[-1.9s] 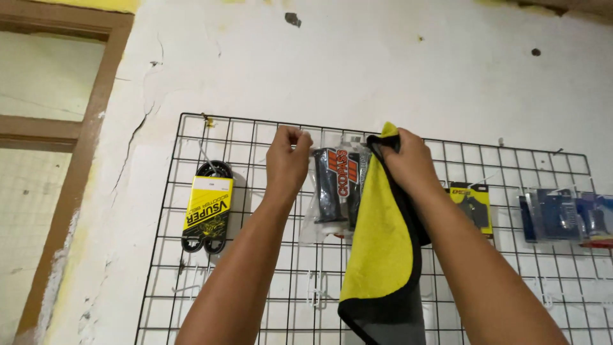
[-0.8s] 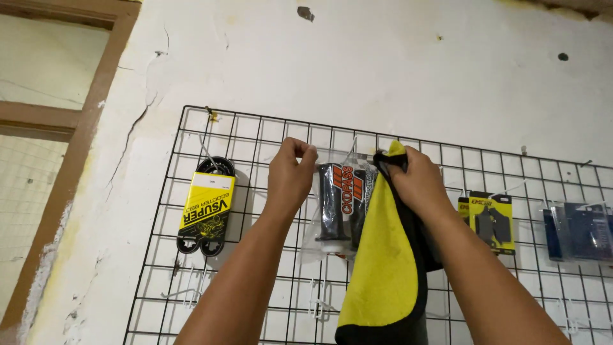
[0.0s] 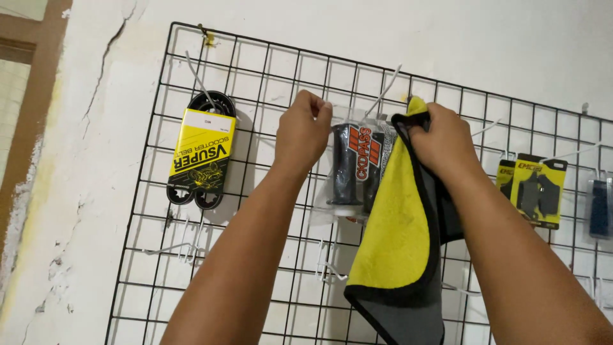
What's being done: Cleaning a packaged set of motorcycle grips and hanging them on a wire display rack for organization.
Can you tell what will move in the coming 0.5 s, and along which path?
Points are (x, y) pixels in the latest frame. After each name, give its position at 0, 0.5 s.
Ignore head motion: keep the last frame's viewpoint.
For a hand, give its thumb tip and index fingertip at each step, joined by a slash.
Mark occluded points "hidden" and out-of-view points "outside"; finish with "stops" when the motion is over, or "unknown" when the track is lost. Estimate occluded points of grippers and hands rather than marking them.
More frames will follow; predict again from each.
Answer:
left hand: (326, 107)/(321, 112) (332, 124)/(327, 129)
right hand: (418, 132)/(418, 124) (408, 143)/(410, 137)

